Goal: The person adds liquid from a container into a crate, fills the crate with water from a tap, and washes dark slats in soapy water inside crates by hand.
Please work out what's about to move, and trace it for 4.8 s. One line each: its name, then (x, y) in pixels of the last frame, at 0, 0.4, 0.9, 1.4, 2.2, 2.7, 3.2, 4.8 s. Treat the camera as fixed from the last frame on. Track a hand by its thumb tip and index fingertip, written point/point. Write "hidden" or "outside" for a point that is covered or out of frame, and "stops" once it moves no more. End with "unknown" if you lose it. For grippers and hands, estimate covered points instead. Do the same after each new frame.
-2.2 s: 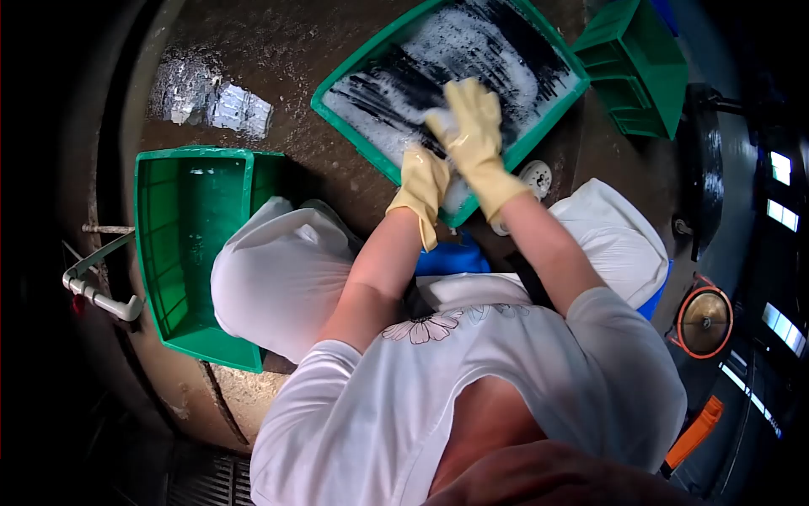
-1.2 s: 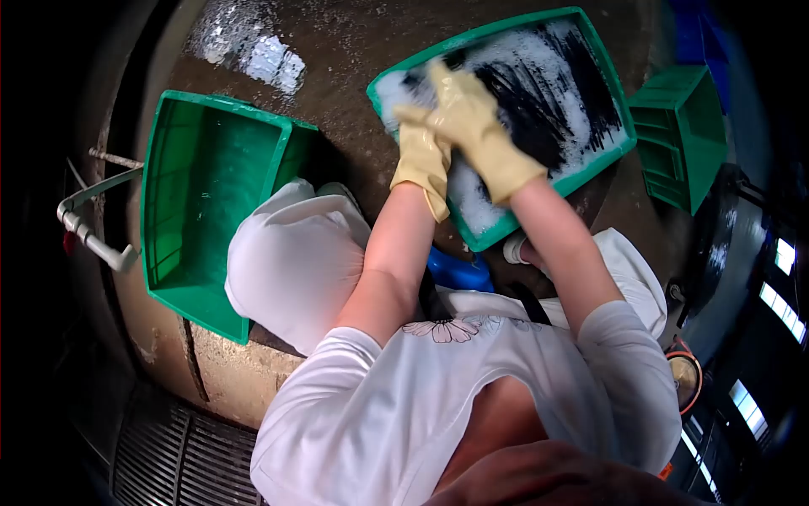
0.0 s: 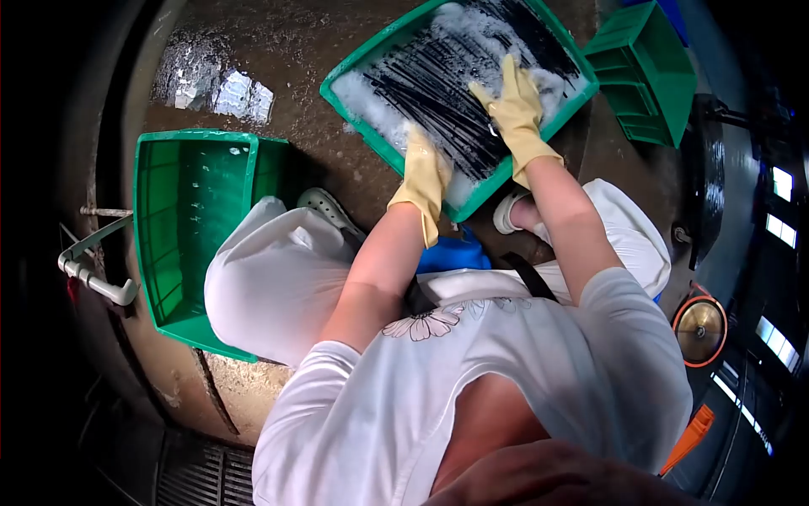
bundle of dark slats: (436, 108) (426, 111) (441, 97) (427, 105) (425, 133) (386, 156) (186, 226) (201, 199)
left hand: (413, 119)/(439, 105) (442, 151)/(428, 139) (426, 123)/(450, 113) (413, 113)/(440, 100) (462, 137)/(486, 133) (437, 189)/(461, 176) (240, 201)/(243, 173) (385, 94)/(388, 73)
right hand: (471, 89)/(508, 57) (459, 93)/(495, 60) (440, 123)/(458, 86) (447, 122)/(462, 83) (466, 131)/(443, 119) (456, 150)/(444, 119) (243, 174)/(233, 165) (373, 70)/(388, 48)

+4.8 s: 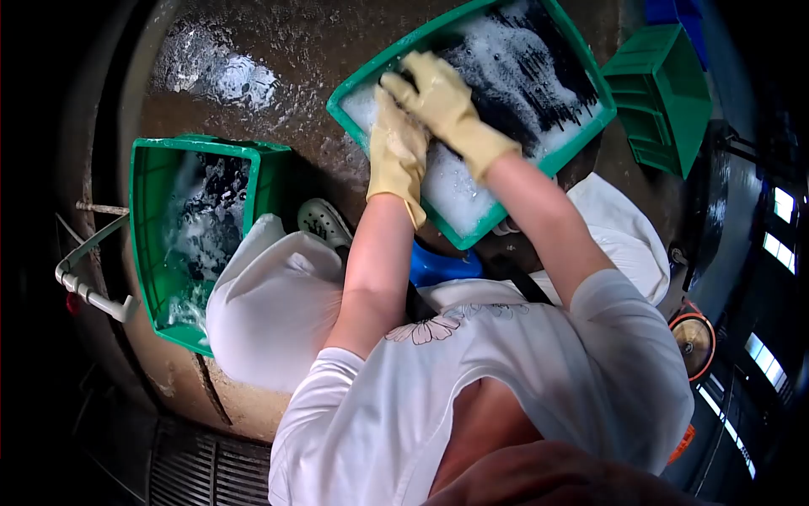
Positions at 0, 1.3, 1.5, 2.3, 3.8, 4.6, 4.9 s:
bundle of dark slats: (455, 108) (436, 108) (444, 117) (455, 113) (441, 113) (441, 124) (445, 115)
left hand: (395, 105)/(400, 86) (434, 138)/(452, 131) (448, 156)/(442, 139) (394, 83)/(416, 76) (427, 136)/(460, 128) (439, 139)/(456, 132) (431, 132)/(458, 124)
right hand: (387, 86)/(403, 62) (453, 139)/(500, 105) (478, 108)/(523, 77) (385, 83)/(420, 54) (469, 116)/(518, 82) (467, 119)/(511, 87) (453, 126)/(500, 86)

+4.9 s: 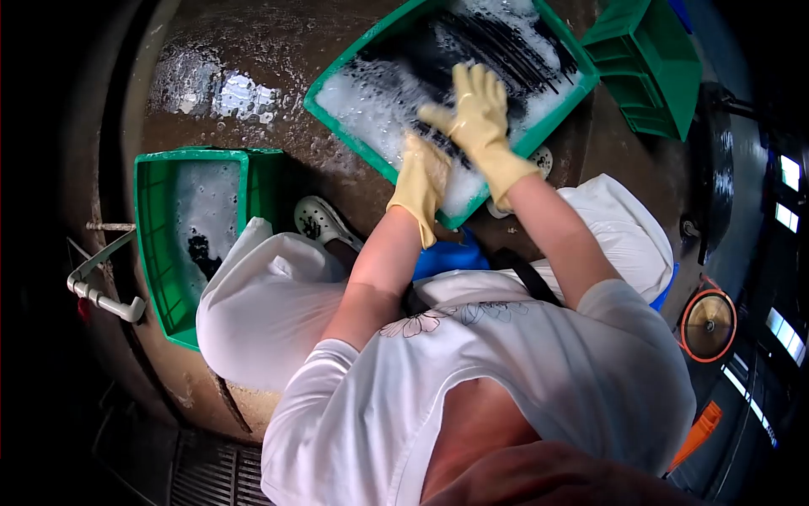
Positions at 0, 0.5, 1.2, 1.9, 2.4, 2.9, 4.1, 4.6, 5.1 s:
bundle of dark slats: (423, 101) (440, 112) (445, 154) (185, 253) (195, 228) stops
bundle of dark slats: hidden hidden hidden hidden hidden (445, 55) (434, 85) (433, 94) (425, 90)
left hand: (409, 118)/(437, 108) (438, 120)/(457, 115) (466, 134)/(503, 134) (191, 214)/(189, 206) (349, 82)/(347, 77) (371, 94)/(376, 73) (416, 118)/(443, 112) (416, 113)/(444, 104) (423, 117)/(445, 109)
right hand: (428, 108)/(470, 63) (443, 106)/(465, 81) (466, 133)/(448, 130) (195, 228)/(194, 200) (426, 42)/(455, 25) (375, 71)/(409, 37) (470, 83)/(496, 67) (451, 86)/(493, 60) (449, 95)/(481, 66)

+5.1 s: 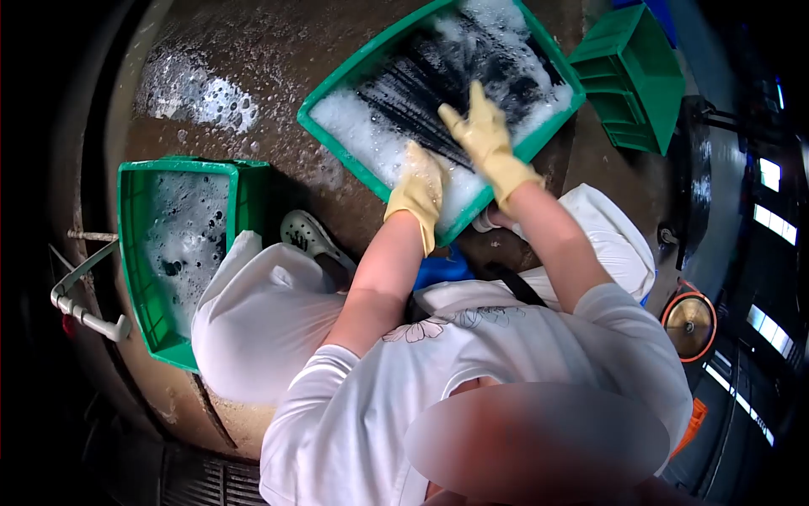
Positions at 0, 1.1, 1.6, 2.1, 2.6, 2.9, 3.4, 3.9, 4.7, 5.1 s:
bundle of dark slats: (417, 108) (429, 107) (426, 115) (412, 105) (423, 98) (435, 116) (438, 120) (440, 136) (335, 156) (169, 252)
left hand: (413, 134)/(434, 126) (361, 111)/(386, 95) (362, 97)/(392, 81) (415, 143)/(446, 135) (410, 134)/(439, 126) (407, 126)/(431, 117) (399, 123)/(423, 112) (455, 147)/(469, 141) (405, 168)/(398, 141) (178, 234)/(174, 230)
right hand: (442, 114)/(474, 86) (347, 119)/(369, 72) (410, 69)/(424, 48) (424, 138)/(468, 105) (417, 138)/(469, 94) (452, 102)/(495, 76) (453, 104)/(498, 67) (461, 151)/(432, 139) (373, 170)/(357, 156) (181, 224)/(186, 194)

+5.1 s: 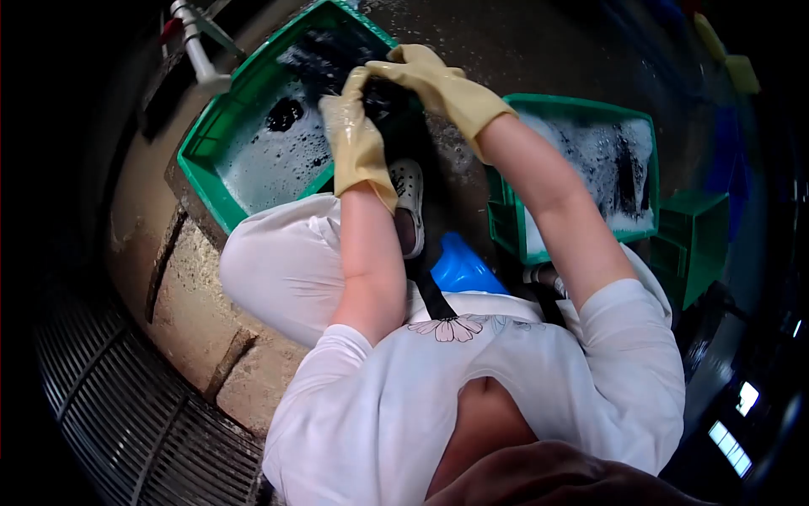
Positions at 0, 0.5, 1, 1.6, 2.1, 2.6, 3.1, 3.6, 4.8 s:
bundle of dark slats: (354, 73) (390, 82) stops
bundle of dark slats: hidden hidden (559, 161) (563, 166) (552, 162) (558, 171) (564, 176) (577, 170) (562, 170)
left hand: (367, 74)/(355, 71) (548, 122)/(535, 127) (525, 114)/(545, 111) (533, 123)/(548, 126) (527, 176)/(536, 188) (544, 165)/(558, 172) (535, 140)/(549, 140) (536, 133)/(551, 133) (550, 173)/(559, 179)
right hand: (377, 71)/(386, 62) (590, 136)/(605, 143) (533, 140)/(563, 120) (530, 127)/(554, 112) (578, 176)/(598, 183) (574, 174)/(604, 178) (579, 138)/(603, 145) (549, 125)/(564, 124) (569, 179)/(601, 182)

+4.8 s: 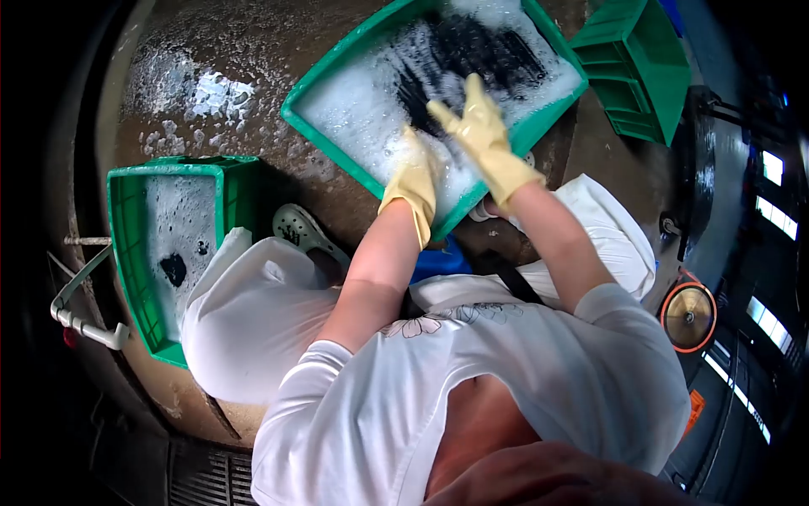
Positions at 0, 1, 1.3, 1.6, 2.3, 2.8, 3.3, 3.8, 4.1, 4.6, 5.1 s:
bundle of dark slats: (423, 95) (435, 113) (484, 146) (456, 137) (176, 247) stops
bundle of dark slats: hidden hidden hidden hidden hidden hidden hidden (429, 75) (421, 78) (416, 89) (412, 93)
left hand: (410, 110)/(430, 102) (452, 132)/(469, 127) (511, 154)/(535, 155) (504, 177)/(506, 154) (163, 242)/(161, 264) (356, 85)/(369, 88) (357, 84)/(380, 80) (374, 87)/(362, 89) (380, 88)/(373, 84) (353, 78)/(373, 79) (356, 82)/(374, 74)
right hand: (429, 110)/(476, 76) (472, 131)/(446, 125) (529, 166)/(503, 153) (490, 178)/(471, 155) (184, 218)/(181, 172) (436, 35)/(465, 24) (362, 97)/(383, 58) (506, 7)/outside (448, 88)/(439, 83) (432, 74)/(447, 54) (357, 97)/(376, 50)

